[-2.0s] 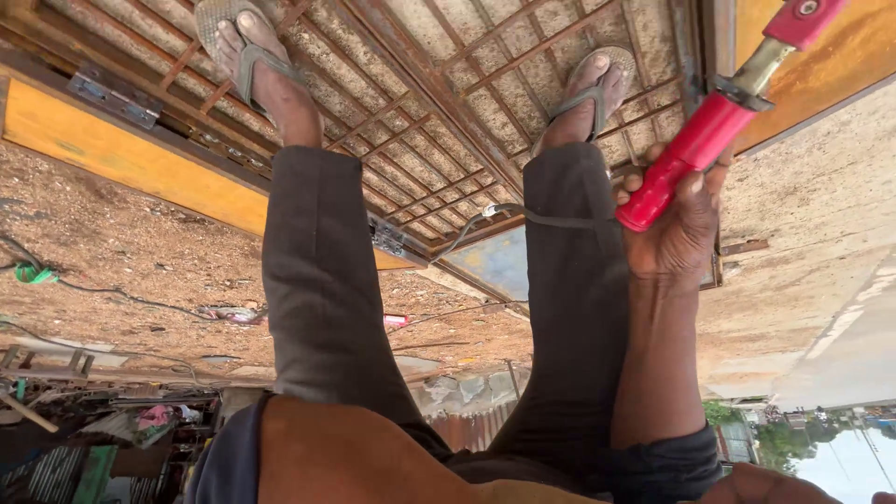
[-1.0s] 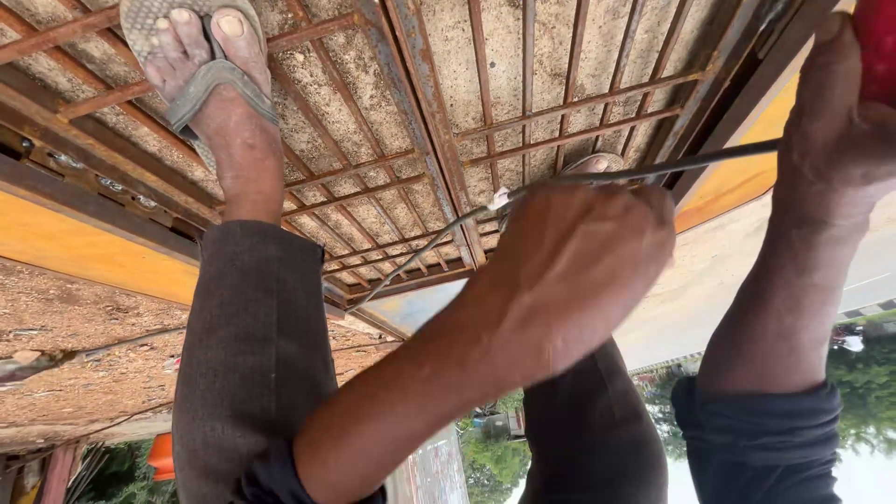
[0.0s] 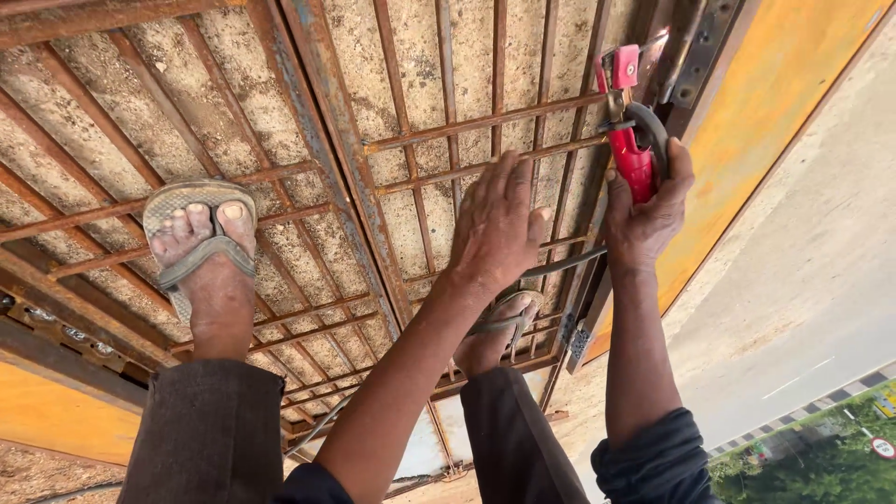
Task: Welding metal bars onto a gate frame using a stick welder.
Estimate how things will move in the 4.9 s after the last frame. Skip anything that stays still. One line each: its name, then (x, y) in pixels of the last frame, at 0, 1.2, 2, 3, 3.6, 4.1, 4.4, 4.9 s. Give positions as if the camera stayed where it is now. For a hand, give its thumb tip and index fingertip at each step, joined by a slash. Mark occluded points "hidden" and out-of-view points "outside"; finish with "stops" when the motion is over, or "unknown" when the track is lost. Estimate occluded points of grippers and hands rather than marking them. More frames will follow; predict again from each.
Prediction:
red electrode holder: (627, 136) (620, 143) (624, 141) (639, 144) (635, 95) stops
left hand: (534, 210)/(517, 153) (432, 176)/(449, 131) (436, 176)/(448, 128) (450, 185)/(454, 133) (647, 194)/(603, 129) (650, 203)/(603, 134) (651, 213)/(602, 137) (651, 218)/(603, 137)
right hand: (614, 170)/(677, 145) (608, 175)/(664, 148) (610, 174)/(669, 144) (620, 148)/(709, 140) (619, 141)/(694, 109) (622, 136)/(690, 111) (620, 135)/(694, 107) (622, 142)/(692, 115)

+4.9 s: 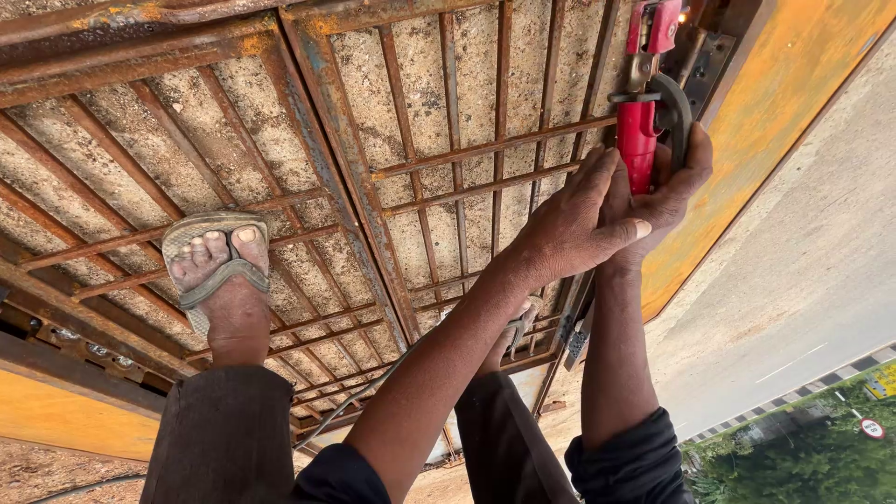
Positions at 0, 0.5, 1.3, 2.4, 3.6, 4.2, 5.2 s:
red electrode holder: (637, 112) (642, 109) (640, 109) (642, 111) (645, 112) (643, 111) (660, 145)
left hand: (649, 231)/(604, 148) (650, 232)/(606, 147) (653, 232)/(608, 145) (646, 231)/(609, 145) (647, 234)/(612, 147) (648, 233)/(611, 148) (666, 236)/(630, 153)
right hand: (623, 156)/(692, 132) (626, 152)/(698, 134) (624, 147)/(696, 130) (625, 150)/(701, 135) (628, 149)/(704, 138) (624, 147)/(702, 134) (636, 174)/(719, 167)

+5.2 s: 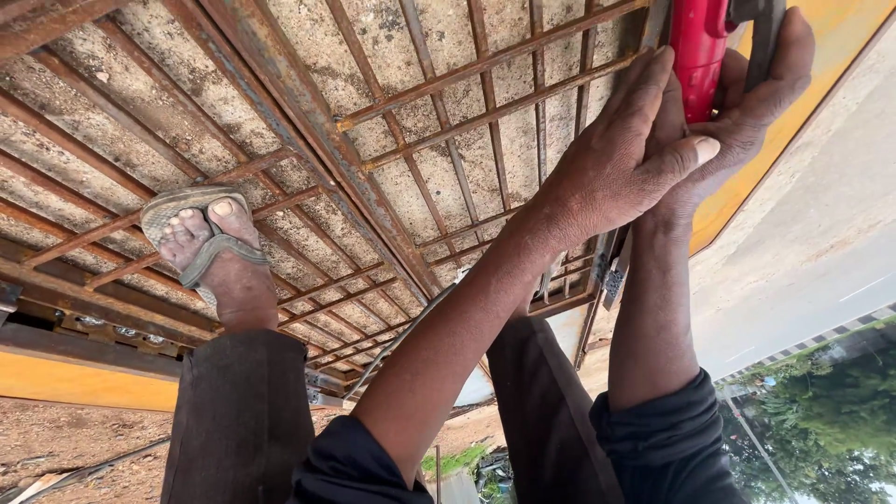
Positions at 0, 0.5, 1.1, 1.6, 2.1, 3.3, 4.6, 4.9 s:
red electrode holder: (700, 28) (698, 3) (701, 4) (699, 4) (705, 6) (709, 10) (713, 14) (714, 16)
left hand: (709, 150)/(661, 48) (705, 149)/(654, 49) (710, 148)/(658, 48) (708, 147)/(658, 50) (710, 151)/(665, 50) (708, 156)/(668, 54) (714, 156)/(672, 60) (713, 159)/(673, 61)

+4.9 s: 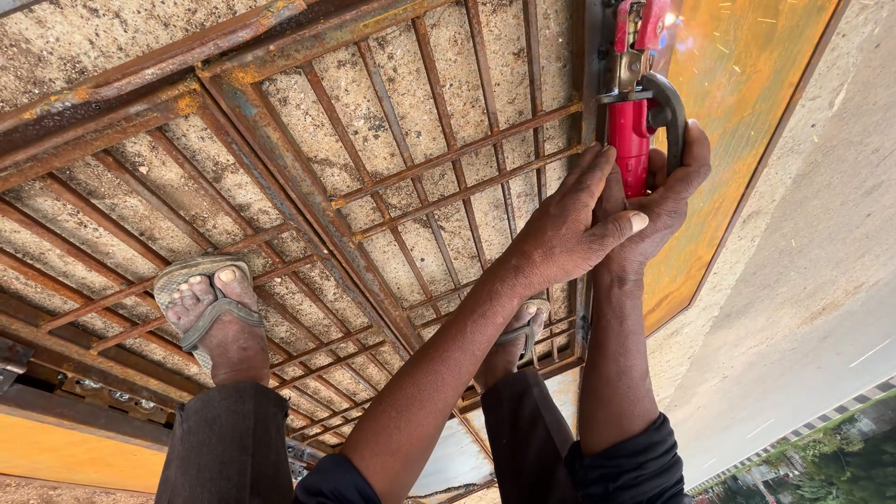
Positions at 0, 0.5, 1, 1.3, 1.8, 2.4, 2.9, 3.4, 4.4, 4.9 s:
red electrode holder: (629, 112) (628, 115) (681, 224) (669, 228) (630, 190) (620, 133) (624, 138) (599, 449) (539, 477) (549, 489)
left hand: (643, 221)/(604, 145) (644, 223)/(603, 146) (606, 271)/(573, 201) (616, 303)/(588, 241) (492, 416)/(475, 381) (619, 307)/(569, 251) (614, 329)/(574, 264) (457, 445)/(439, 413) (369, 419)/(350, 443) outside
right hand: (614, 163)/(691, 135) (613, 161)/(692, 137) (724, 246)/(665, 217) (696, 256)/(650, 241) (605, 181)/(679, 167) (594, 164)/(675, 140) (596, 178)/(686, 160) (604, 502)/(557, 453) outside/(518, 492) (527, 502)/(544, 500)

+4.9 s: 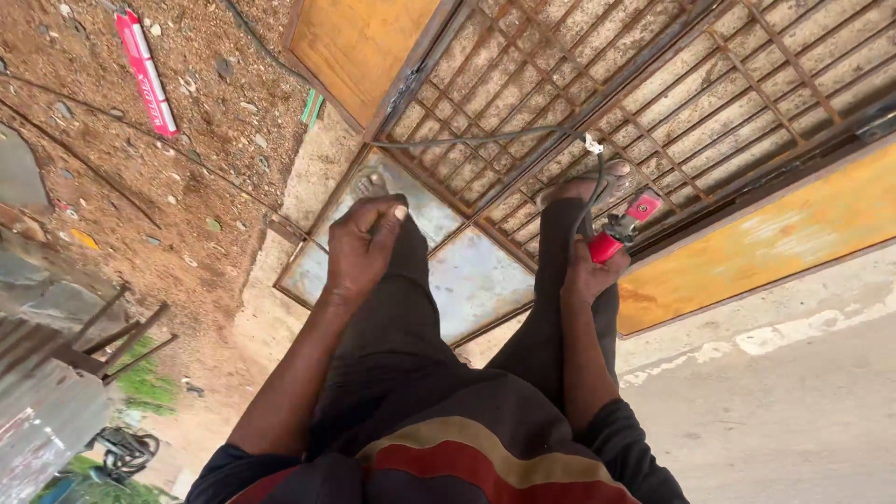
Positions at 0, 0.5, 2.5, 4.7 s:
red electrode holder: (615, 237) (574, 264) hidden outside
pink Weldex electrode box: (144, 74) hidden (181, 58) (146, 67)
left hand: (398, 209)/(396, 211) (240, 279)/(243, 276) (206, 79)/(192, 62) (165, 63)/(169, 59)
right hand: (581, 237)/(595, 243) (543, 282)/(572, 259) unknown

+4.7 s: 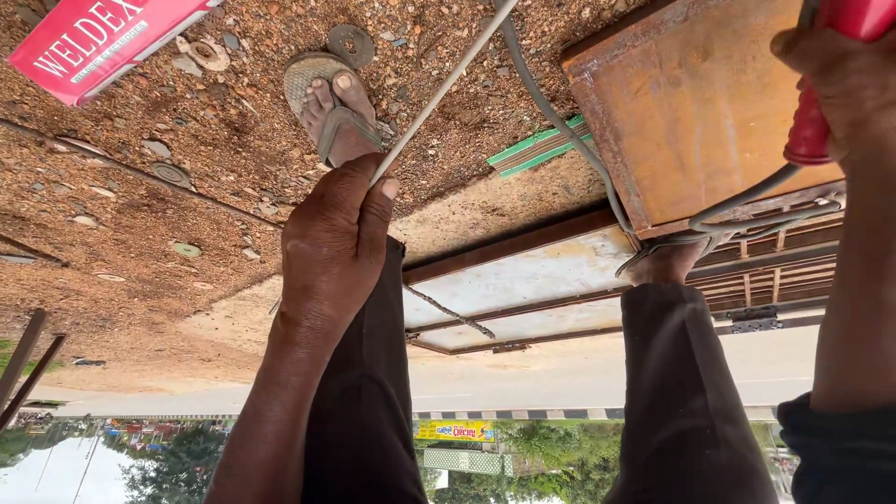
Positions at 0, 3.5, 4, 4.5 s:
red electrode holder: (844, 35) (768, 96) (781, 106) (790, 101)
left hand: (392, 181)/(386, 158) (499, 14)/(492, 26) unknown
right hand: (781, 47)/(798, 39) (732, 127)/(759, 86) (747, 111)/(761, 91) (760, 104)/(769, 76)

